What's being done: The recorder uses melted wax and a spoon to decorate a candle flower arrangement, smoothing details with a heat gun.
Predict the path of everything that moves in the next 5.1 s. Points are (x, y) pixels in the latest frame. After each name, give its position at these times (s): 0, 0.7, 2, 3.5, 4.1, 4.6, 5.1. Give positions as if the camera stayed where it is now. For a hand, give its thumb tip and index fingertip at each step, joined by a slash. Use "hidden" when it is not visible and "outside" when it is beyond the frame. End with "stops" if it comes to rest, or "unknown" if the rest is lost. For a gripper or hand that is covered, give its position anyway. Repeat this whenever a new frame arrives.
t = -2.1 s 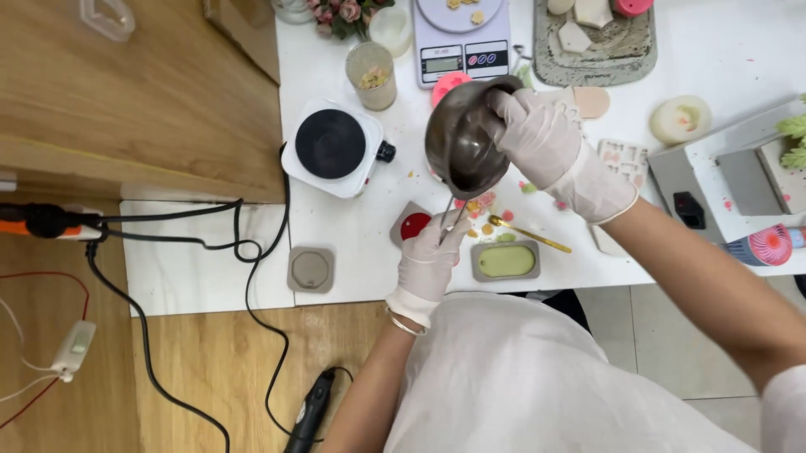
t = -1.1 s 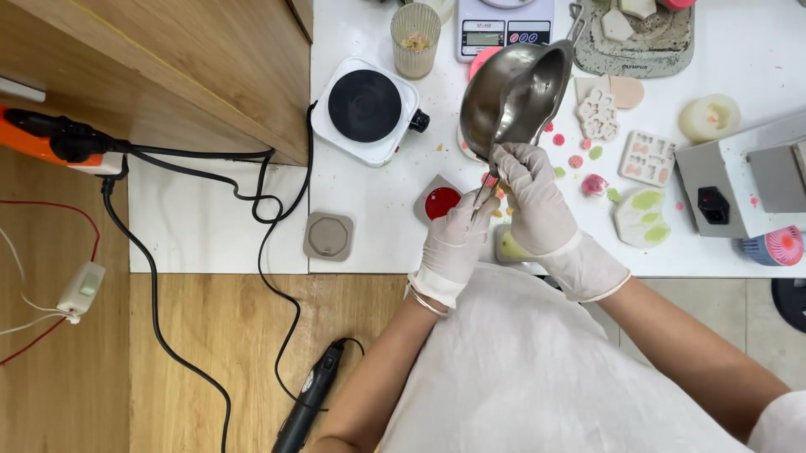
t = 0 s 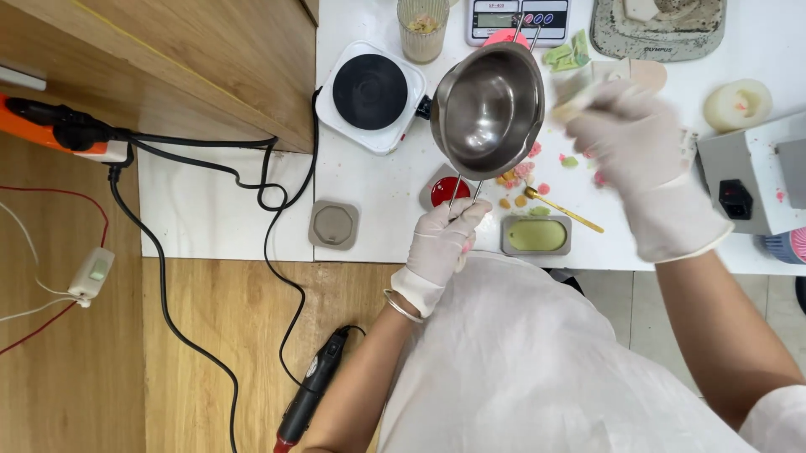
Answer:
steel melting pot with wire handle: (489, 111) (503, 128) (489, 130) (439, 142) (352, 82) (367, 85) (380, 83)
crumpled pink-stained tissue: (567, 111) hidden hidden hidden (691, 71) (699, 84) (699, 84)
pink wax flower: hidden hidden hidden (543, 134) (543, 134) (549, 141) (389, 94)
left hand: (482, 208)/(491, 208) (494, 227)/(505, 233) (480, 223)/(495, 234) (427, 228)/(432, 232) (385, 157)/(385, 167) (391, 157)/(392, 156) (371, 188)/(360, 174)
right hand: (557, 114)/(566, 100) (478, 145)/(474, 143) (505, 159)/(507, 157) (448, 148)/(451, 138) (674, 84)/(693, 77) (538, 153)/(550, 143) (399, 93)/(402, 63)

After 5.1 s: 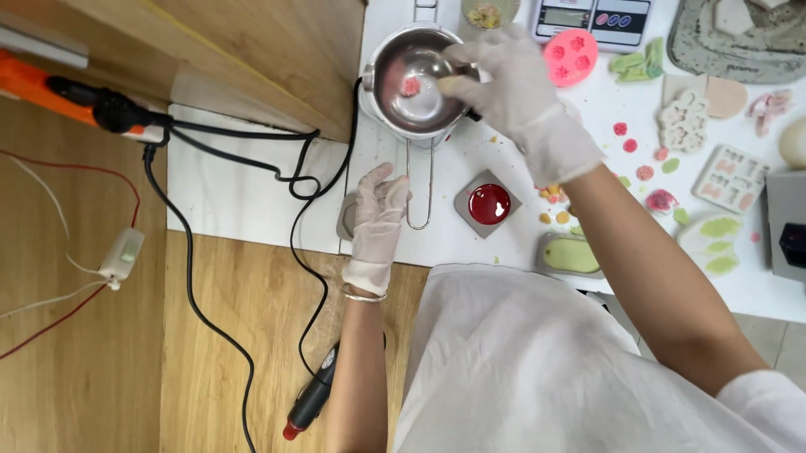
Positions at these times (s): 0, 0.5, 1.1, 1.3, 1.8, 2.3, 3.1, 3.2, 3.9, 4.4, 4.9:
left hand: (403, 183)/(391, 167) (387, 212)/(378, 203) (417, 222)/(410, 213) (414, 225)/(409, 218) (409, 224)/(404, 217) (408, 204)/(400, 200) (396, 212)/(390, 206) (393, 213)/(388, 207) (338, 276)/(330, 280) (344, 352)/(318, 341) (369, 345)/(339, 320)
right hand: (445, 87)/(451, 54) (639, 185)/(632, 183) (473, 108)/(477, 90) (488, 92)/(478, 98) (562, 114)/(547, 119) (650, 208)/(652, 198) (596, 193)/(604, 192) (596, 178)/(606, 179) (566, 112)/(552, 106) (593, 140)/(585, 143) (582, 187)/(573, 184)

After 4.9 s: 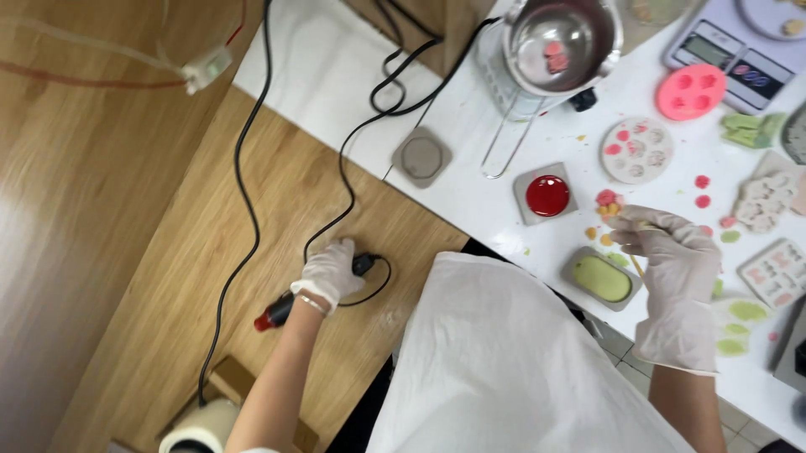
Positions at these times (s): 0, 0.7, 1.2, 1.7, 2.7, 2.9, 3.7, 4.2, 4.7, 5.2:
black heat gun with red nozzle: (312, 292) (304, 51) outside outside outside outside outside outside outside outside
left hand: (363, 284)/(345, 250) (196, 86)/outside (474, 15)/outside outside outside outside outside outside outside outside
right hand: (636, 217)/(628, 212) (666, 230)/(656, 221) (711, 266)/(704, 258) (653, 291)/(663, 294) stops

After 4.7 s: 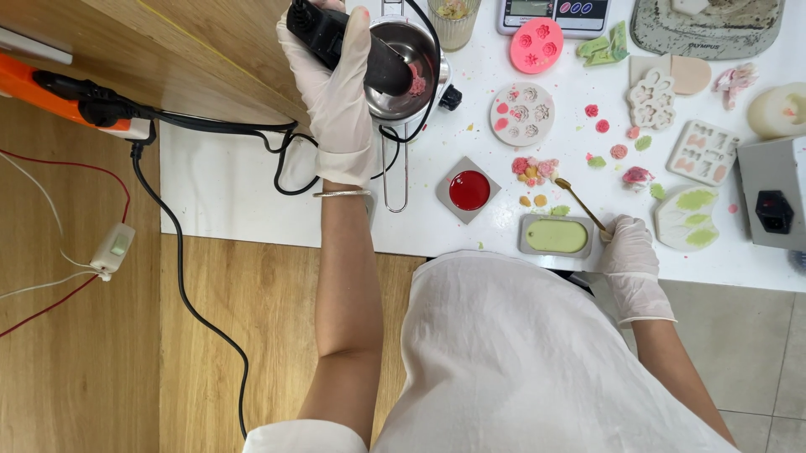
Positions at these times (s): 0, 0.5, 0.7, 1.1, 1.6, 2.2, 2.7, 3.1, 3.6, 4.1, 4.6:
black heat gun with red nozzle: (351, 50) (356, 48) (344, 45) (318, 40) (352, 51) (348, 50) (346, 42) (345, 44) (369, 52) (371, 43) (387, 47)
left hand: (361, 24)/(328, 6) (366, 26)/(334, 5) (348, 19)/outside (315, 12)/outside (355, 22)/outside (353, 15)/outside (343, 9)/outside (333, 11)/outside (348, 20)/outside (347, 3)/outside (370, 5)/outside
right hand: (605, 233)/(613, 229) (607, 232)/(612, 229) (605, 233)/(611, 230) (603, 234)/(611, 231) (609, 241)/(611, 229) (604, 233)/(611, 229) (602, 237)/(611, 232) (617, 244)/(618, 236) (611, 251)/(611, 241) stops

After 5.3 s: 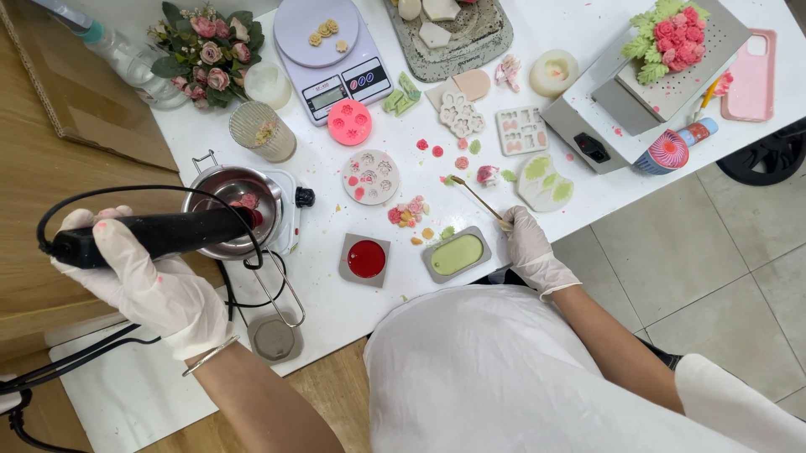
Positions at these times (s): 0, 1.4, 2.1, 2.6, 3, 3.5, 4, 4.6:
steel melting pot with wire handle: (232, 211) (232, 211) (232, 211) (232, 211) (232, 211) (243, 222) (265, 219) (273, 216)
pink wax flower: (248, 201) (248, 201) (248, 201) (248, 201) (248, 201) (248, 201) (265, 215) (270, 213)
small pink wax piece: (197, 251) (197, 251) (197, 251) (197, 251) (197, 251) (206, 252) (213, 253) (213, 245)
long gold spoon: (480, 199) (487, 196) (504, 182) (431, 176) (437, 202) (277, 215) (295, 194) (307, 197)
black heat gun with red nozzle: (156, 235) (119, 252) outside (301, 415) (285, 413) stops
left hand: (104, 232)/(82, 221) (91, 237)/(60, 230) outside (363, 370)/(335, 360) (331, 358)/(315, 353) (291, 272)/(310, 278) (310, 276)/(323, 285) (314, 278)/(325, 287)
right hand: (510, 227)/(510, 221) (518, 219)/(521, 214) (527, 202)/(532, 200) (471, 194)/(465, 200) (453, 197)/(458, 188) (293, 205)/(290, 204) (308, 179)/(308, 182) (323, 181)/(322, 182)

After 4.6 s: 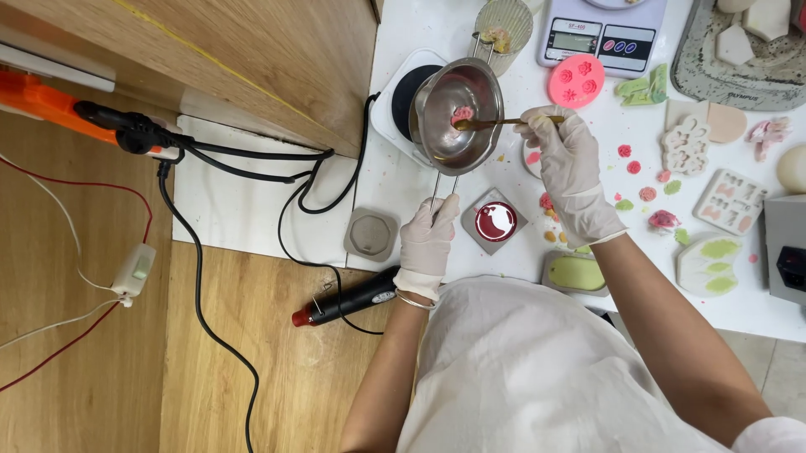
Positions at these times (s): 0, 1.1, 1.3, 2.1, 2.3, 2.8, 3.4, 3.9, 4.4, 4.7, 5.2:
steel melting pot with wire handle: (457, 117) (473, 118) (462, 114) (449, 104) (447, 100) (430, 96) (397, 56) stops
pink wax flower: (463, 113) (481, 110) (472, 99) (453, 106) (448, 114) (450, 113) (462, 84) hidden hidden hidden hidden
small pink wax piece: (455, 121) (471, 115) (465, 107) hidden hidden hidden hidden hidden hidden hidden hidden
long gold spoon: (508, 122) (525, 127) (519, 117) (499, 123) (496, 132) (529, 121) (792, 220) outside outside outside outside
left hand: (453, 201)/(454, 215) (454, 221)/(462, 200) (454, 204)/(448, 204) (442, 196)/(426, 195) (444, 196)/(429, 195) (435, 178)/(438, 193) (395, 161)/(351, 140) outside outside outside outside
right hand: (540, 118)/(532, 118) (563, 123)/(554, 127) (557, 115)/(549, 115) (534, 117)/(524, 121) (531, 125)/(515, 132) (578, 117)/(568, 117) outside outside outside outside outside

